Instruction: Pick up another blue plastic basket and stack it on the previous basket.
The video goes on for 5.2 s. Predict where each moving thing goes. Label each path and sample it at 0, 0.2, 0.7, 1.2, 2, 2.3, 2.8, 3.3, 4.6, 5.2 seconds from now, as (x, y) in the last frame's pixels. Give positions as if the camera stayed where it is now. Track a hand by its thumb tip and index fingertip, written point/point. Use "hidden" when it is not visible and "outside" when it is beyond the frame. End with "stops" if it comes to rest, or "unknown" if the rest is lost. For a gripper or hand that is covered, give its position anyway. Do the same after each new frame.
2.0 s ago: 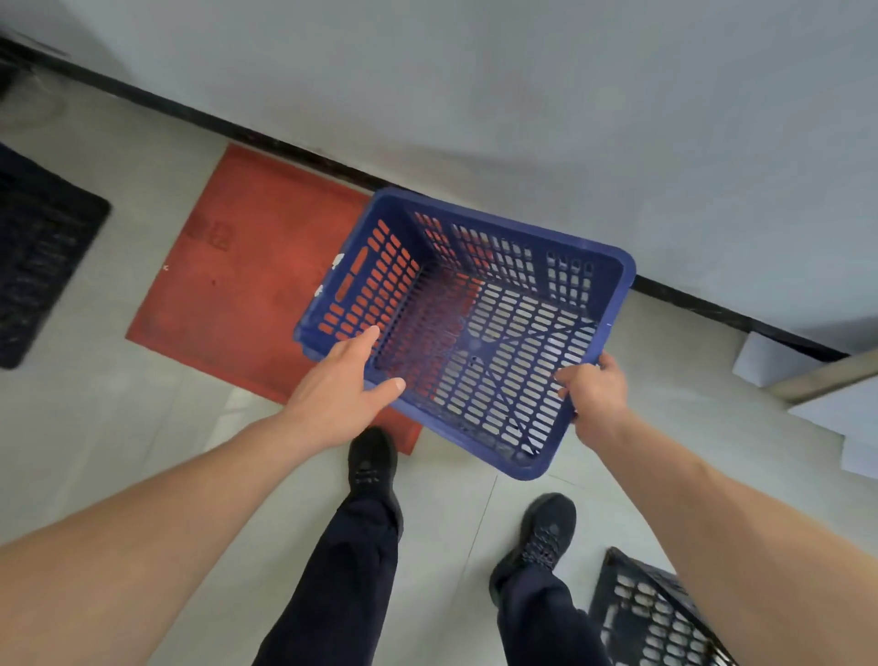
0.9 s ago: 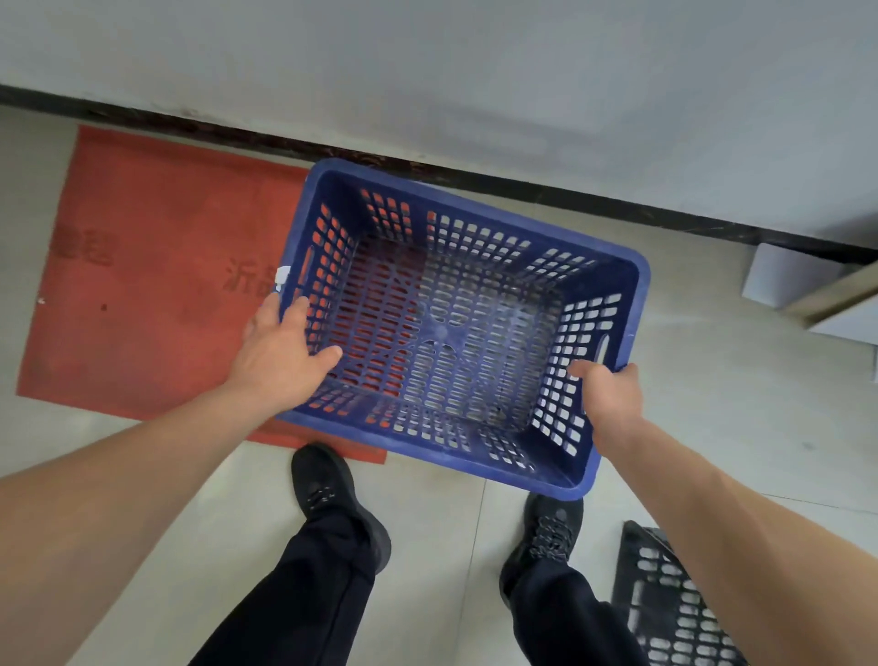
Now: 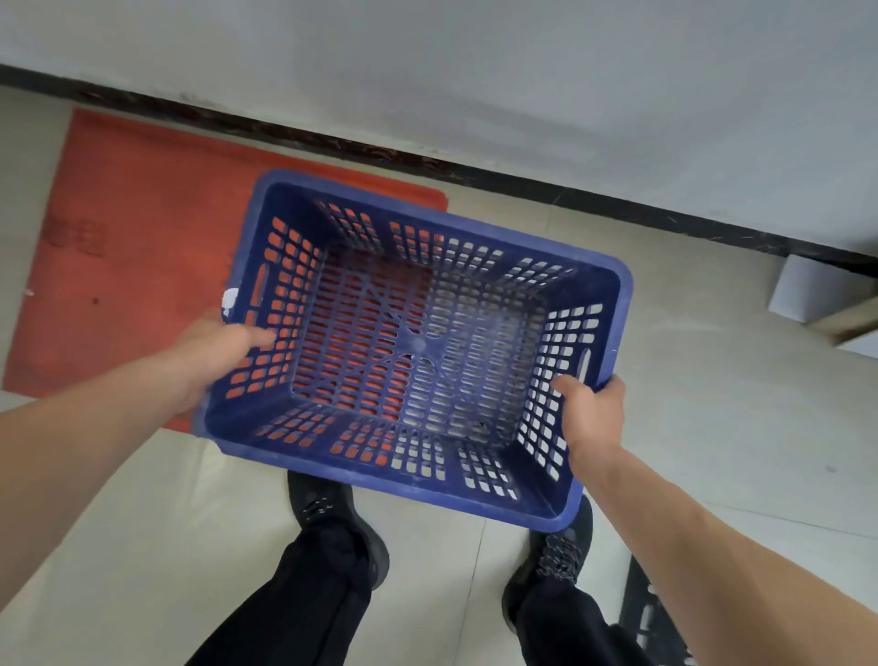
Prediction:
blue plastic basket: (416, 349) (412, 348) (218, 372) hidden hidden hidden hidden hidden hidden hidden
left hand: (278, 334)/(269, 327) (279, 324)/(261, 315) outside unknown
right hand: (552, 381)/(578, 371) (561, 377)/(584, 372) (528, 322)/(546, 320) unknown

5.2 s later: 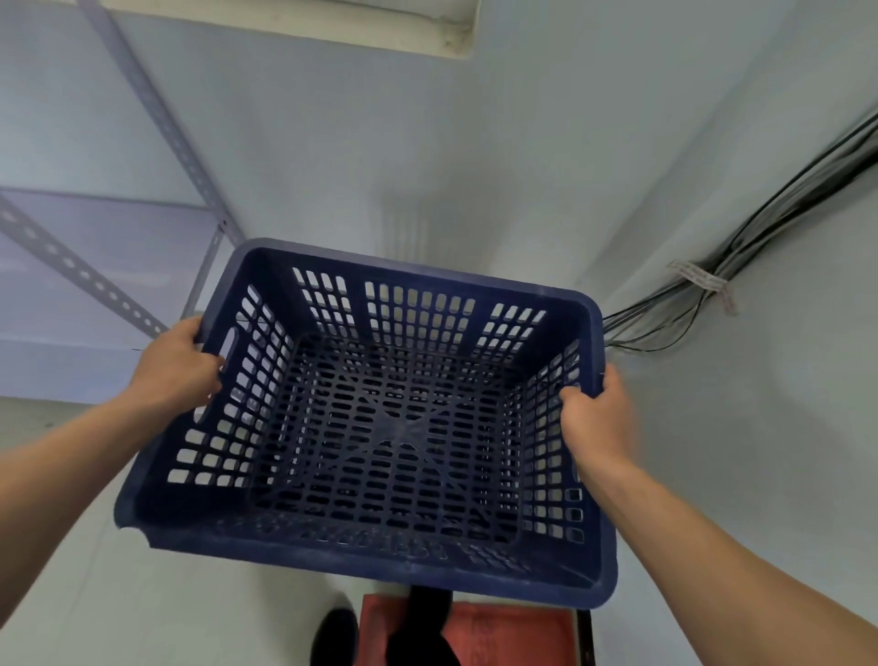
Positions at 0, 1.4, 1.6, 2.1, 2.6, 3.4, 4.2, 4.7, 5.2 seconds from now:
blue plastic basket: (391, 426) (399, 413) (400, 420) (397, 425) (399, 425) (395, 422) (406, 389) (393, 401) (388, 396)
left hand: (213, 364)/(225, 335) (207, 366)/(210, 309) (208, 374)/(205, 322) (219, 362)/(207, 309) (216, 379)/(198, 311) (216, 383)/(212, 323) (196, 447)/(185, 371) (282, 584)/(267, 527) outside/(314, 599)
right hand: (568, 390)/(570, 352) (558, 391)/(588, 336) (554, 391)/(582, 334) (544, 391)/(587, 354) (539, 402)/(592, 359) (566, 433)/(589, 366) (561, 491)/(603, 435) (516, 590)/(575, 518) outside

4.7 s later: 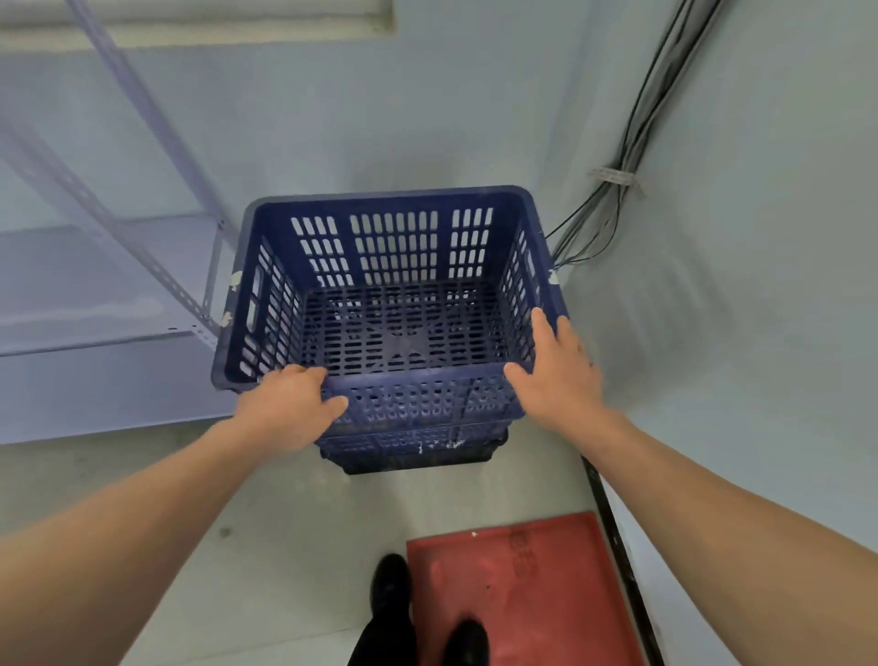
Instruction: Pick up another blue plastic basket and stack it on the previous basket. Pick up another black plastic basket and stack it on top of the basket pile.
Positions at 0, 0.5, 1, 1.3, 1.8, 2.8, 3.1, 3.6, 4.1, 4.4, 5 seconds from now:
left hand: (343, 393)/(322, 374) (384, 424)/(369, 377) (439, 568)/(437, 491) outside outside unknown
right hand: (508, 360)/(538, 306) (538, 444)/(578, 379) outside/(670, 616) outside unknown

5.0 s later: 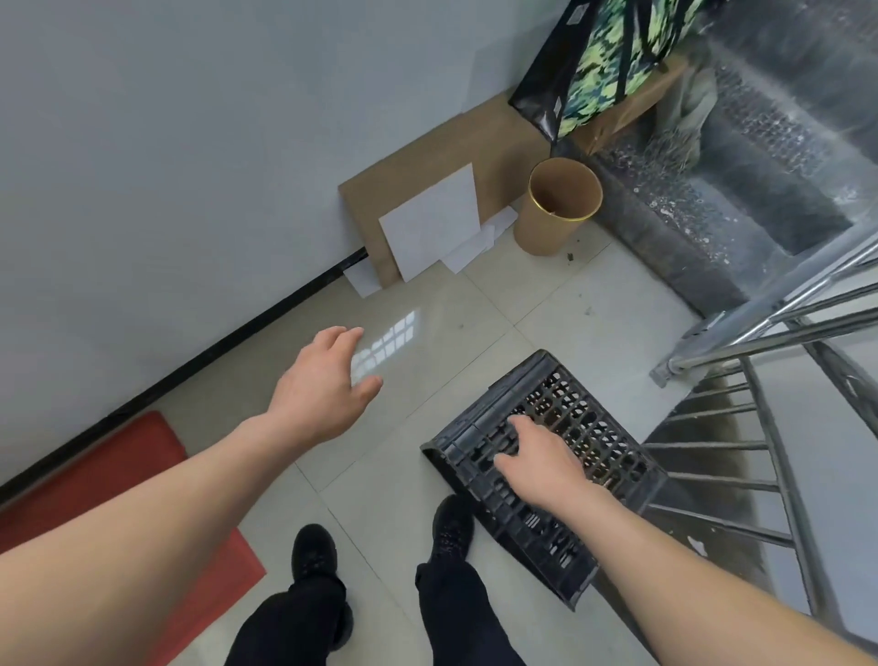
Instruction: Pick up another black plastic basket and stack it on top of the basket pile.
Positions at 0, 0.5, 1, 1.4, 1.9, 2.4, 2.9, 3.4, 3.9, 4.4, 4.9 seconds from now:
black plastic basket: (549, 474) (546, 465) (538, 448) (477, 396) (378, 402) (411, 399) (399, 401) (310, 398) (132, 461) outside outside
left hand: (378, 371)/(356, 324) (412, 399)/(395, 358) (389, 403)/(374, 368) (345, 390)/(329, 357) (315, 407)/(293, 380) (331, 417)/(305, 407) (308, 418)/(303, 420) (129, 452)/(131, 459) outside outside outside
right hand: (500, 452)/(510, 414) (482, 515)/(487, 505) (477, 487)/(463, 476) (468, 377)/(459, 369) (452, 366)/(446, 356) (494, 366)/(501, 350) (481, 356)/(485, 345) (409, 300)/(415, 290) (246, 283)/(261, 273) outside outside

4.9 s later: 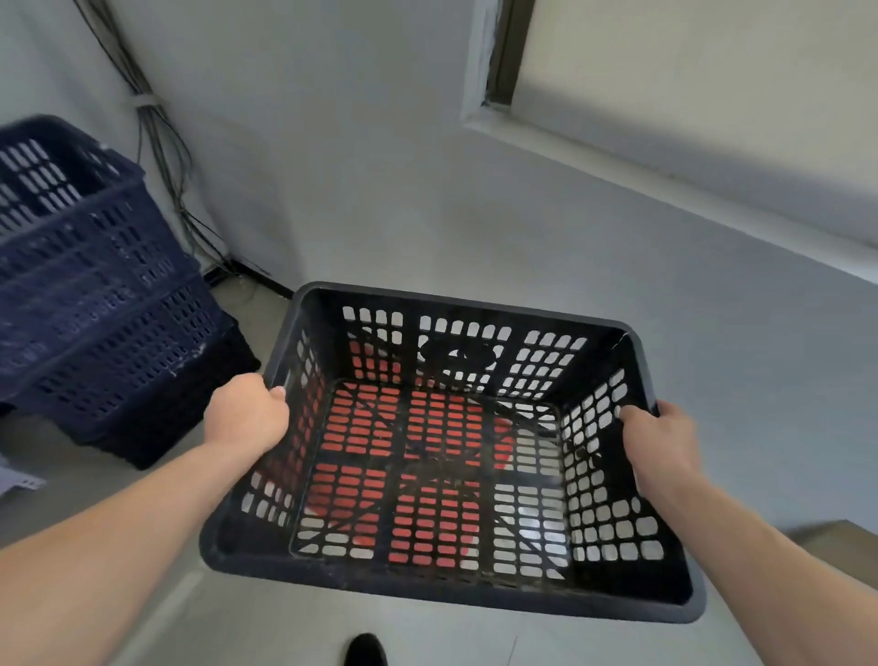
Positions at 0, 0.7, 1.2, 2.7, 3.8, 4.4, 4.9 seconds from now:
black plastic basket: (450, 453) (352, 334) (278, 237) outside outside outside outside
left hand: (277, 382)/(271, 404) (179, 310)/(176, 317) (71, 216)/(70, 221) outside outside outside outside
right hand: (626, 410)/(626, 408) (485, 279)/(485, 280) (408, 178)/(414, 184) outside outside outside outside

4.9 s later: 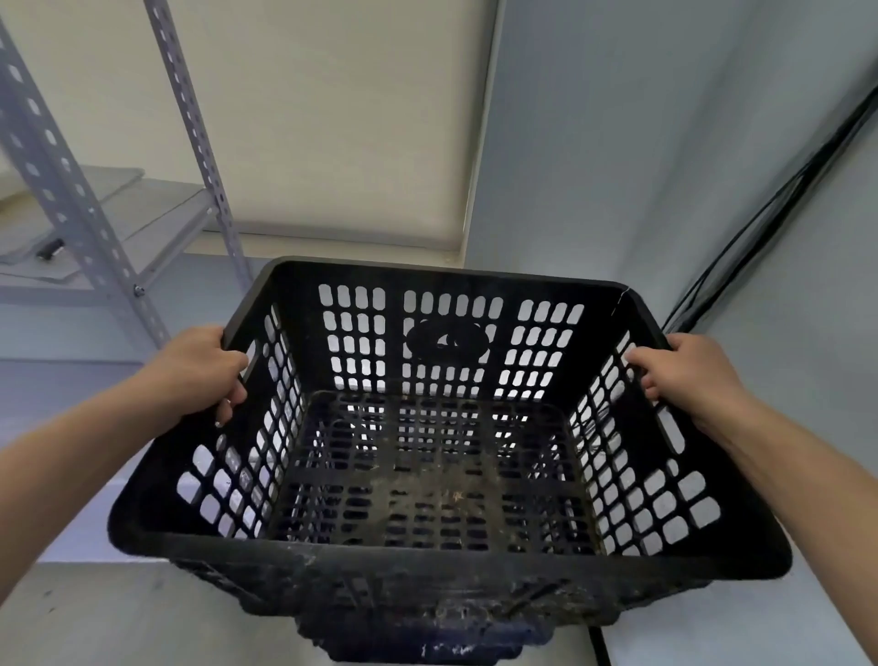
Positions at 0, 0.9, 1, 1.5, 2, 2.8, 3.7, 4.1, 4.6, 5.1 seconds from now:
black plastic basket: (444, 442) (435, 435) (436, 437) (448, 436) (452, 438) (454, 437) (466, 448) (463, 454) (445, 479) (440, 481)
left hand: (235, 358)/(242, 362) (240, 349)/(241, 355) (239, 352)/(240, 357) (254, 349)/(254, 353) (257, 351)/(262, 353) (262, 347)/(236, 333) (263, 375)/(238, 356) (214, 406)/(218, 391) (206, 448)/(207, 416) (203, 456)/(218, 416)
right hand: (623, 356)/(636, 374) (613, 358)/(629, 371) (607, 356)/(625, 370) (635, 361)/(633, 364) (661, 363)/(648, 369) (661, 369)/(662, 360) (653, 368)/(664, 360) (661, 445)/(680, 415) (683, 480)/(686, 469) (677, 462)/(680, 426)

